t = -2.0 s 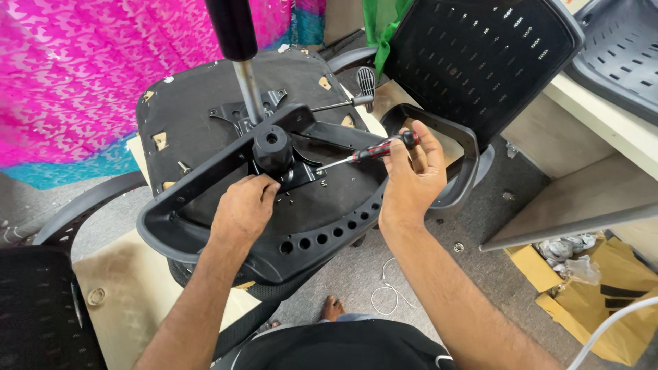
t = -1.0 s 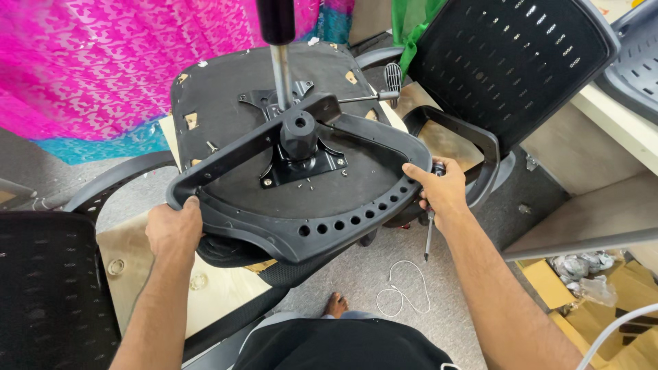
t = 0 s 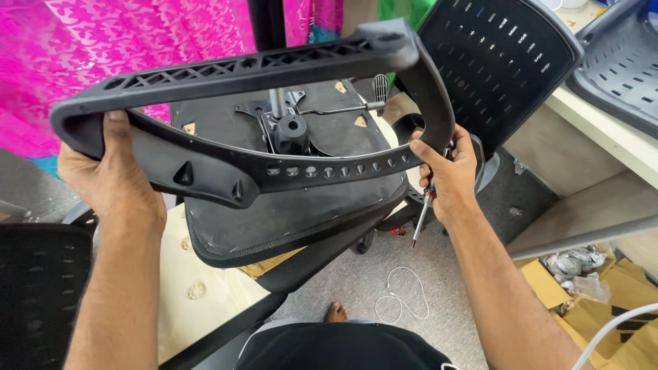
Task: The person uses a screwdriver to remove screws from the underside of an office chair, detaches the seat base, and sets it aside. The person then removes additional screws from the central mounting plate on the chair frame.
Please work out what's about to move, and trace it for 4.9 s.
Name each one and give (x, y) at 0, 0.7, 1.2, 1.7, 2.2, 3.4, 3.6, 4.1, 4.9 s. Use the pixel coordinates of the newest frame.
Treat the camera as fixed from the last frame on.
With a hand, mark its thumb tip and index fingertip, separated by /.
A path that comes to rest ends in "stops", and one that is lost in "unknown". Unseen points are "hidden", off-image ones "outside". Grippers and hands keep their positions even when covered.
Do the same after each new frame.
red and black screwdriver: (430, 193) (429, 184) (415, 190) (419, 183) (406, 207) (393, 211) (392, 210) (392, 210) (397, 205)
black plastic loop armrest: (262, 115) (264, 126) (282, 156) (290, 159) (295, 160) (306, 159) (304, 160) (298, 167) (292, 172)
curved gray trim strip: (278, 156) (293, 128) (304, 109) (294, 110) (297, 107) (307, 109) (307, 109) (313, 107) (323, 82)
left hand: (122, 107)/(113, 113) (115, 114)/(86, 86) (141, 153)/(139, 134) (168, 192)/(154, 168) (164, 222)/(161, 187) (209, 195)/(205, 192) (258, 188)/(253, 184) (372, 191)/(355, 190) (375, 174)/(362, 178)
right hand: (413, 144)/(437, 126) (423, 124)/(451, 105) (409, 129)/(433, 111) (397, 159)/(421, 129) (411, 154)/(411, 137) (399, 155)/(398, 154) (399, 155)/(398, 153) (395, 155)/(392, 153) (391, 155)/(401, 151)

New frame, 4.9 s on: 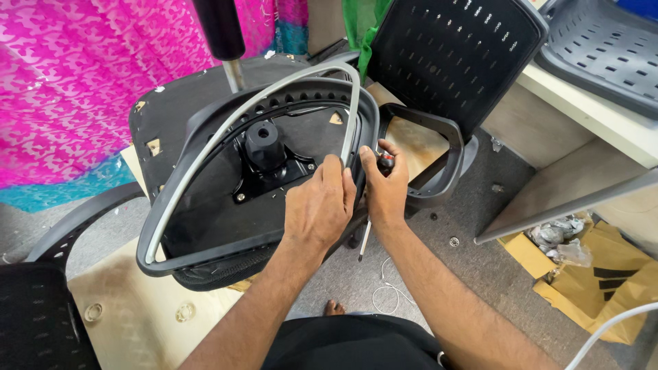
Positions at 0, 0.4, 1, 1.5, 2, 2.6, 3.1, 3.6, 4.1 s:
red and black screwdriver: (376, 200) (385, 155) (377, 188) (379, 188) (376, 187) (342, 256) (359, 268) (377, 257) (453, 211)
black plastic loop armrest: (265, 177) (266, 171) (268, 167) stops
curved gray trim strip: (283, 81) (279, 93) (288, 98) (279, 77) (249, 61) (253, 126) (256, 176) (284, 124) (414, 98)
left hand: (349, 172)/(336, 177) (346, 190)/(335, 190) (203, 200)/(176, 178) (176, 184)/(161, 196) (161, 210)/(166, 230) (154, 268)/(155, 283) (158, 314)/(159, 312) (198, 289)/(206, 293) (342, 246)/(350, 260)
right hand: (365, 150)/(376, 144) (358, 141)/(367, 141) (366, 136)/(367, 136) (370, 137)/(372, 139) (351, 155)/(359, 142) (355, 192)/(326, 192) (331, 236)/(337, 214) (368, 225)/(354, 216) (439, 179)/(427, 176)

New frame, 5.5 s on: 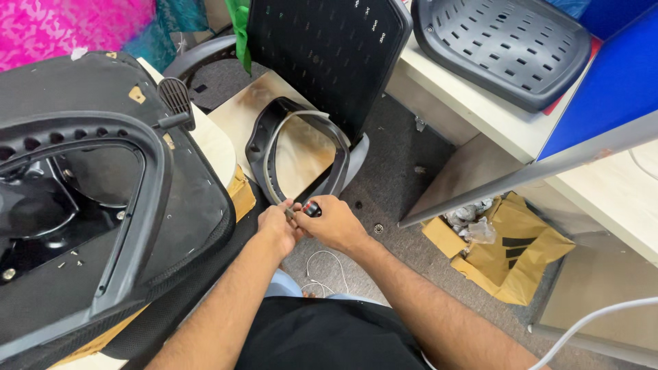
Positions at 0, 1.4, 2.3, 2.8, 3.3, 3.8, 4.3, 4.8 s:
red and black screwdriver: (311, 210) (312, 229) (222, 216) (207, 224) (205, 221) (265, 173) (370, 124) (380, 153)
black plastic loop armrest: (62, 226) (62, 226) (49, 215) (95, 207) (103, 208) (126, 195) (230, 159) (283, 155)
left hand: (284, 204)/(290, 203) (274, 220)/(285, 215) (7, 261)/outside outside outside outside (110, 231)/(69, 195) (212, 218)/(206, 211)
right hand: (297, 217)/(306, 225) (286, 204)/(289, 204) (154, 189)/(191, 168) (168, 177)/(186, 205) (181, 169)/(196, 200) (238, 150)/(238, 161) (358, 99)/(334, 115) (387, 83)/(369, 100)

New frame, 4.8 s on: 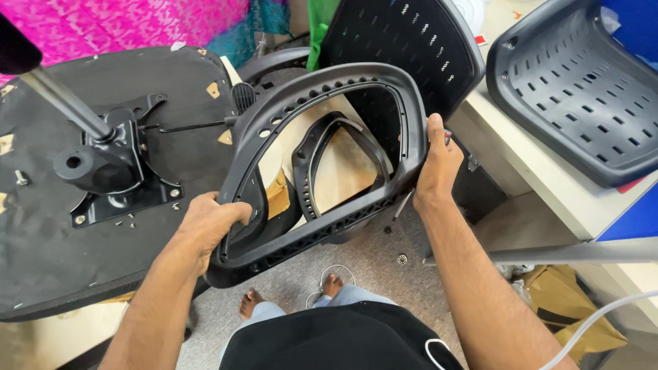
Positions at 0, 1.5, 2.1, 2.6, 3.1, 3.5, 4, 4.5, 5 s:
red and black screwdriver: (416, 185) (389, 180) (385, 193) (385, 202) (384, 201) (381, 207) (374, 218) (370, 220) (379, 203)
black plastic loop armrest: (321, 170) (342, 182) (345, 176) (344, 177) (345, 171) (344, 169) (342, 163) (341, 160) (341, 158)
left hand: (244, 219)/(241, 210) (326, 234)/(341, 245) (330, 208)/(343, 217) (342, 207)/(346, 223) (341, 204)/(342, 221) (340, 200)/(328, 218) (326, 202)/(321, 191) (346, 206)/(330, 194) (344, 204)/(328, 191)
right hand: (436, 118)/(415, 131) (372, 144)/(386, 121) (366, 159)/(374, 142) (369, 165)/(377, 153) (369, 165)/(379, 155) (370, 169)/(380, 160) (362, 182)/(368, 176) (359, 185)/(359, 186) (364, 173)/(373, 171)

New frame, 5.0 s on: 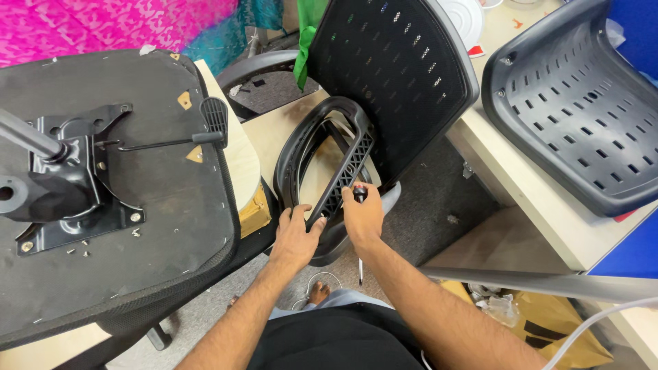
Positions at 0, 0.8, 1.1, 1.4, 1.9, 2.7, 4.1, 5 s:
red and black screwdriver: (360, 221) (189, 178) (101, 200) (76, 203) (88, 200) (66, 203) (72, 193) (81, 183)
left hand: (323, 221)/(308, 205) (216, 211)/(216, 206) (155, 210)/(149, 201) (131, 220)/(129, 201) (108, 227)/(114, 210) (134, 229)/(138, 206) (136, 223)/(143, 203) (138, 221)/(145, 202)
right hand: (346, 189)/(355, 186) (176, 178)/(173, 137) (103, 212)/(82, 154) (85, 213)/(57, 165) (97, 206)/(80, 160) (63, 205)/(49, 170) (66, 189)/(54, 156) (60, 179)/(64, 139)

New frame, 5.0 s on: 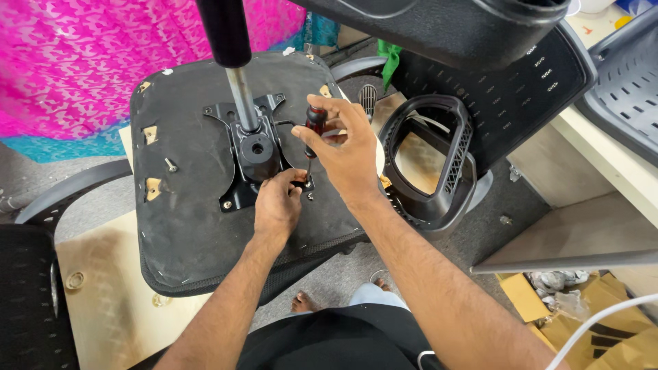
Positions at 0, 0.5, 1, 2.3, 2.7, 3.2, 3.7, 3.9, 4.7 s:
left hand: (299, 189)/(304, 174) (298, 190)/(305, 173) (301, 190)/(306, 173) (210, 183)/(220, 178) (275, 186)/(278, 178) (309, 157)/(311, 127) (311, 154)/(313, 132) (311, 147)/(314, 130) (315, 149)/(307, 133)
right hand: (297, 136)/(310, 103) (308, 123)/(310, 88) (305, 124)/(316, 102) (324, 136)/(332, 103) (313, 146)/(316, 111) (323, 150)/(315, 117) (315, 142)/(326, 113) (311, 143)/(318, 113) (305, 127)/(310, 98)

